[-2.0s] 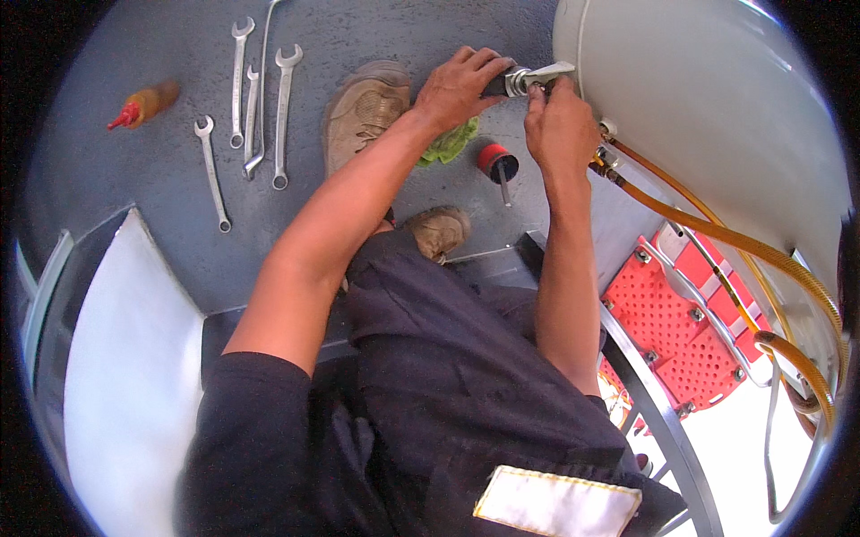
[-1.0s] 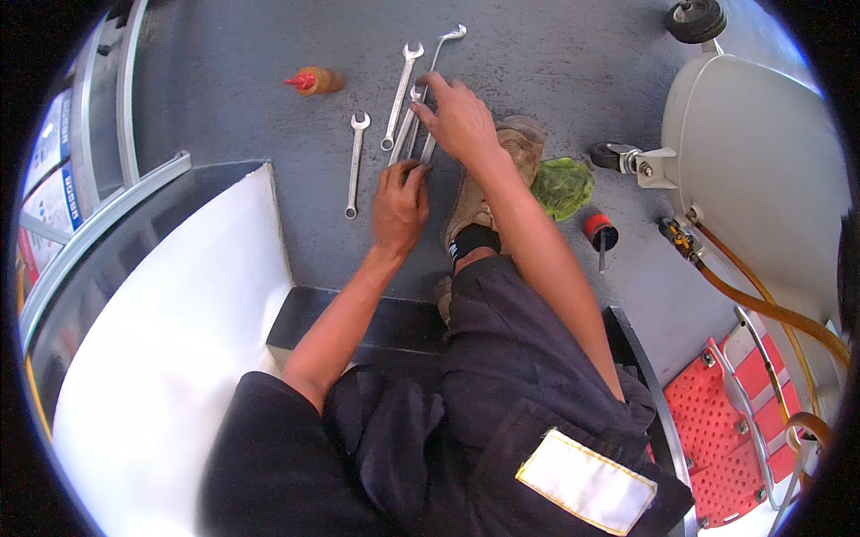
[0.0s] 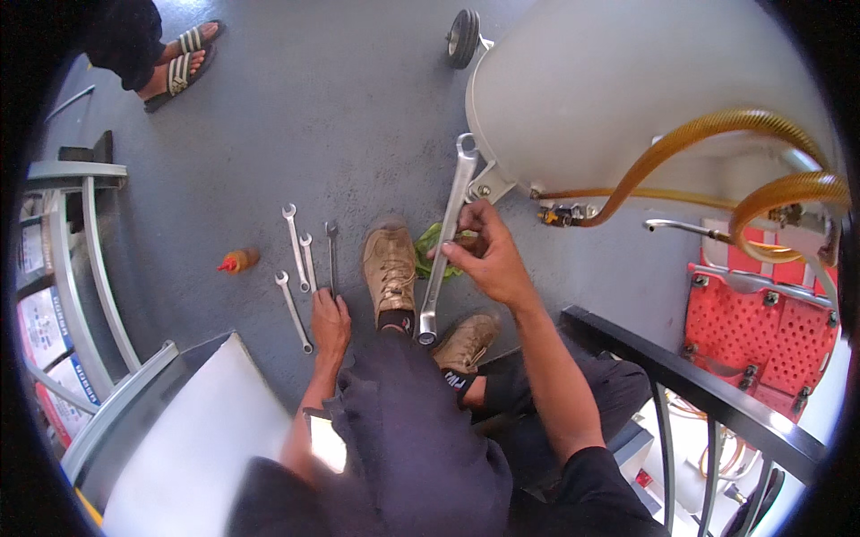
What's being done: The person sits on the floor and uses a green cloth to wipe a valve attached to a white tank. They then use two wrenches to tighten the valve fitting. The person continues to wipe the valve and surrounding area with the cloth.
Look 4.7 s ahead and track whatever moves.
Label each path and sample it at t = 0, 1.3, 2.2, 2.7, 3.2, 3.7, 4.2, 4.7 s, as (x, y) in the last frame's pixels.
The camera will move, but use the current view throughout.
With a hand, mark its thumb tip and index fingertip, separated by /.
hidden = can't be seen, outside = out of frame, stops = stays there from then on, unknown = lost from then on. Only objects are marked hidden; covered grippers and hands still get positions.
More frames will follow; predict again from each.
long offset ring wrench: (447, 235) (522, 259) (530, 247) (507, 259) (483, 268) (530, 241) (461, 260) (523, 256)
large combination wrench: (333, 266) (447, 228) (443, 226) (447, 226) stops
left hand: (338, 295)/(330, 289) (430, 247)/(420, 248) (426, 240)/(417, 243) (433, 241)/(424, 243) (435, 245)/(429, 245) stops
right hand: (451, 244)/(467, 220) (518, 253)/(511, 249) (522, 239)/(519, 231) (506, 242)/(493, 242) (491, 237)/(479, 246) (523, 229)/(518, 250) (479, 233)/(462, 246) (517, 232)/(517, 259)

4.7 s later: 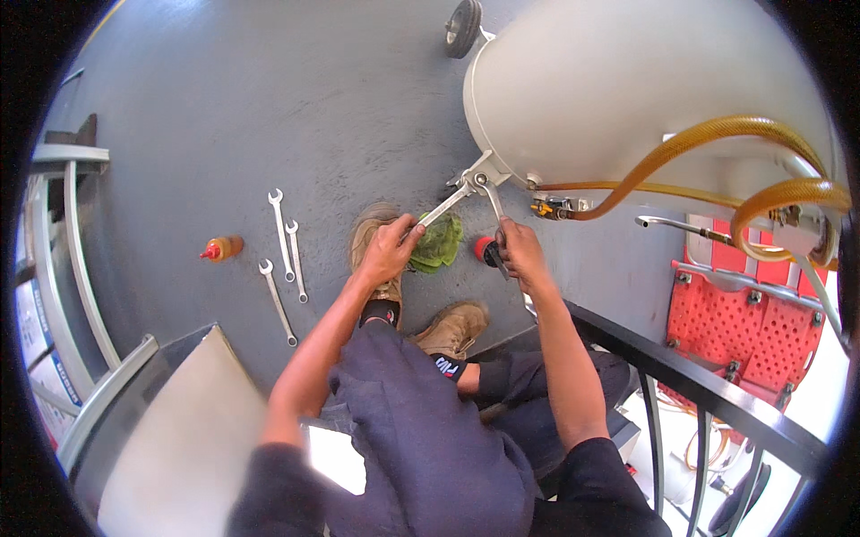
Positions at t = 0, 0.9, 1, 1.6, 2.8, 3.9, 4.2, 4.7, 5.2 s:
long offset ring wrench: (508, 242) (473, 247) (464, 248) (517, 231) (515, 231) (465, 248) (507, 245) (492, 249) (472, 250)
right hand: (504, 218)/(502, 243) (481, 226)/(465, 245) (478, 224)/(461, 243) (512, 216)/(514, 246) (508, 214)/(511, 245) (485, 223)/(461, 243) (504, 219)/(501, 250) (493, 219)/(484, 252) (491, 225)/(465, 246)

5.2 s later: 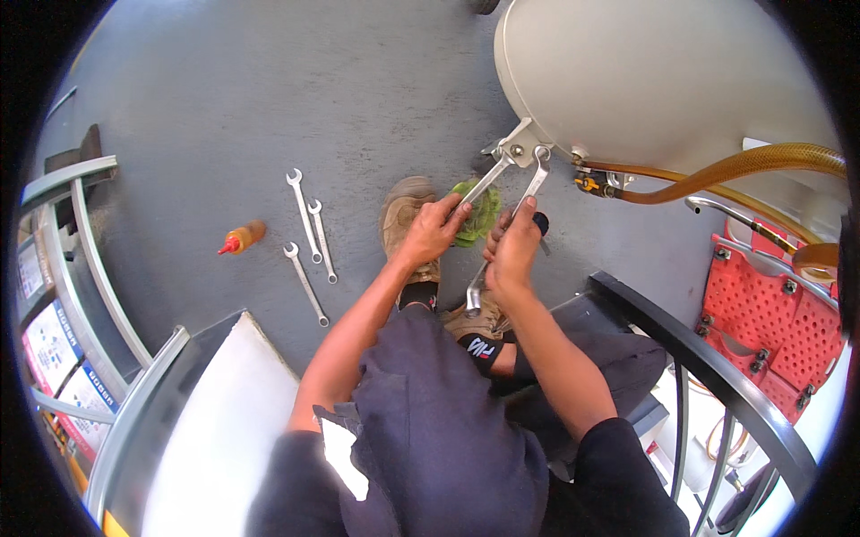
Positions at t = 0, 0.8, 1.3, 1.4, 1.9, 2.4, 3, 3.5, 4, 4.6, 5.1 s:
long offset ring wrench: (511, 226) (547, 220) (488, 223) (477, 223) (535, 230) (560, 209) (534, 221) (526, 230) (523, 230) (516, 236) (493, 233)
left hand: (469, 205)/(463, 207) (468, 205)/(459, 214) (465, 200)/(458, 210) (462, 199)/(457, 207) (467, 204)/(460, 216) (468, 203)/(459, 216) (461, 200)/(455, 215) (463, 202)/(458, 218) (471, 203)/(460, 231) (466, 201)/(451, 230) (461, 202)/(448, 229)
right hand: (531, 198)/(503, 221) (542, 204)/(543, 236) (502, 209)/(480, 240) (495, 205)/(469, 235) (547, 216)/(534, 257) (561, 200)/(573, 236) (541, 211)/(540, 246) (528, 224)/(521, 260) (531, 247)/(527, 287) (518, 248)/(512, 284) (492, 247)/(476, 281)

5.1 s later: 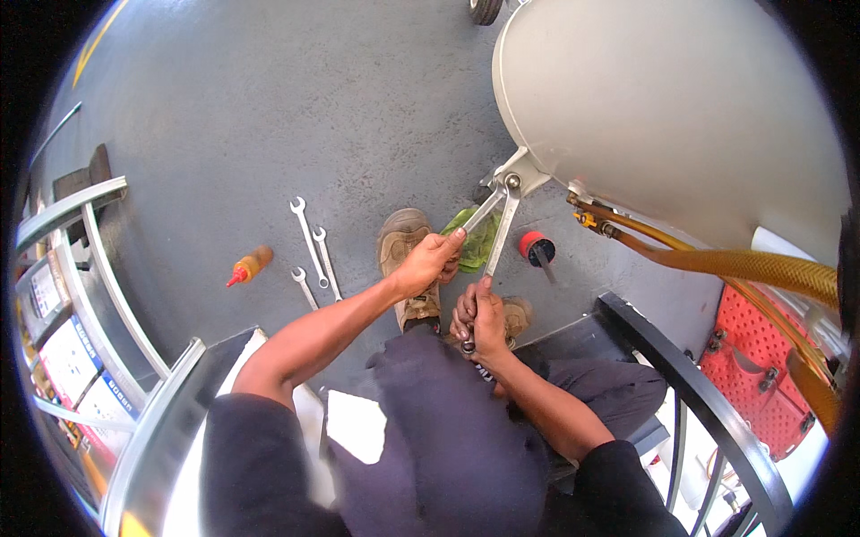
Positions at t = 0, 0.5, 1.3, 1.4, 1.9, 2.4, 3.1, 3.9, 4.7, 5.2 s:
long offset ring wrench: (492, 263) (521, 260) (505, 265) (509, 266) (510, 267) (507, 264) (496, 267) (534, 265) (527, 264) (519, 271)
large combination wrench: (472, 223) (479, 225) (479, 227) (479, 229) (480, 235) (478, 240) (484, 238) (488, 237) (484, 234) (477, 238)
left hand: (460, 230)/(447, 257) (469, 232)/(458, 260) (469, 231)/(461, 262) (472, 232)/(464, 265) (448, 221)/(484, 236) (447, 227)/(476, 241) (462, 239)/(479, 247) (486, 243)/(491, 260) (481, 238)/(483, 257) (473, 244)/(471, 270)
right hand: (490, 278)/(474, 310) (527, 282)/(512, 312) (509, 276)/(491, 312) (515, 272)/(496, 311) (504, 243)/(472, 237) (490, 250)/(471, 242) (479, 245)/(471, 247) (537, 241)/(523, 266) (528, 243)/(520, 279) (526, 269)/(517, 307)

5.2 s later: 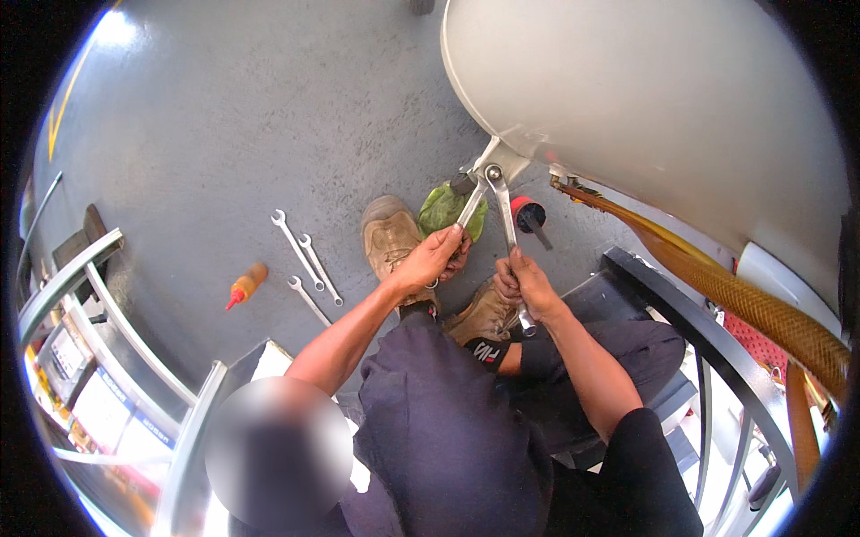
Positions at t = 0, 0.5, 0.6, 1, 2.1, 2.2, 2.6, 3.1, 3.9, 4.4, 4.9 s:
long offset ring wrench: (512, 247) (525, 243) (526, 240) (526, 205) (490, 207) (493, 206) (549, 191) (549, 235) (604, 215) (609, 219) (624, 212)
large combination wrench: (464, 219) (476, 219) (476, 214) (470, 180) (452, 179) (454, 178) (454, 194) (520, 252) (580, 226) (586, 229) (599, 218)
white wheeled tank with hoses: (632, 107) (632, 107) (632, 107) (632, 107) (632, 107) (632, 107) (632, 107) (632, 107) (749, 40) hidden (722, 231)
left hand: (460, 226)/(462, 253) (473, 226)/(472, 251) (473, 220)/(473, 245) (468, 186)/(469, 212) (441, 185)/(441, 216) (445, 183)/(445, 214) (448, 205)/(451, 234) (497, 296)/(477, 297) unknown
right hand: (519, 244)/(516, 285) (528, 235)/(528, 274) (530, 229)/(530, 268) (536, 218)/(527, 254) (494, 224)/(487, 263) (497, 223)/(490, 260) (542, 219)/(543, 253) (537, 257)/(498, 264) (602, 204)/(579, 216) (608, 203)/(585, 214) (630, 203)/(608, 206)

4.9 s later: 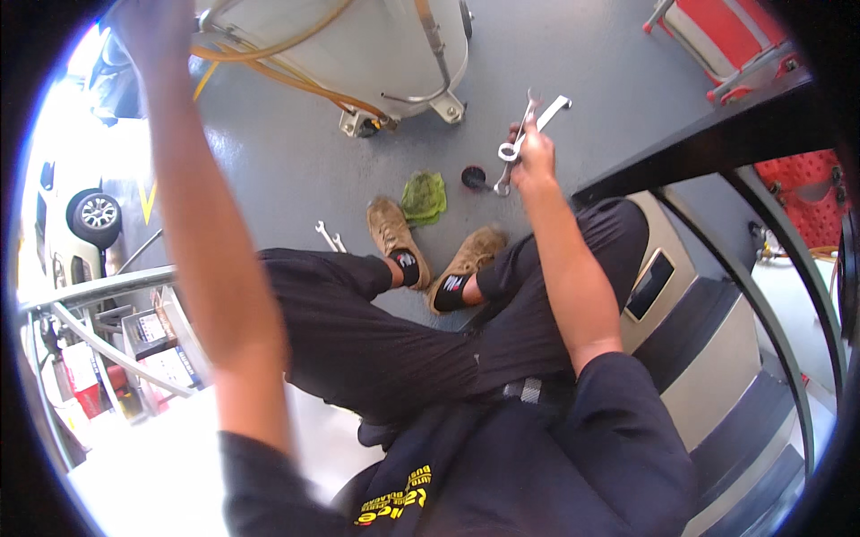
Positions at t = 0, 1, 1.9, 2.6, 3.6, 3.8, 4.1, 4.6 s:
long offset ring wrench: (536, 126) (557, 123) (511, 116) (506, 119) (478, 136) (467, 151) (452, 158) (450, 161)
large combination wrench: (517, 141) (540, 137) (443, 169) (441, 144) (443, 139) (445, 143) (447, 146) (447, 153)
white wheeled tank with hoses: (343, 47) (358, 38) stops
right hand: (536, 116)/(517, 128) (545, 108)/(523, 122) (501, 109)/(485, 128) (499, 107)/(482, 129) (475, 137)/(469, 148) (463, 150)/(456, 164) (450, 155)/(444, 169) (448, 160)/(441, 174)

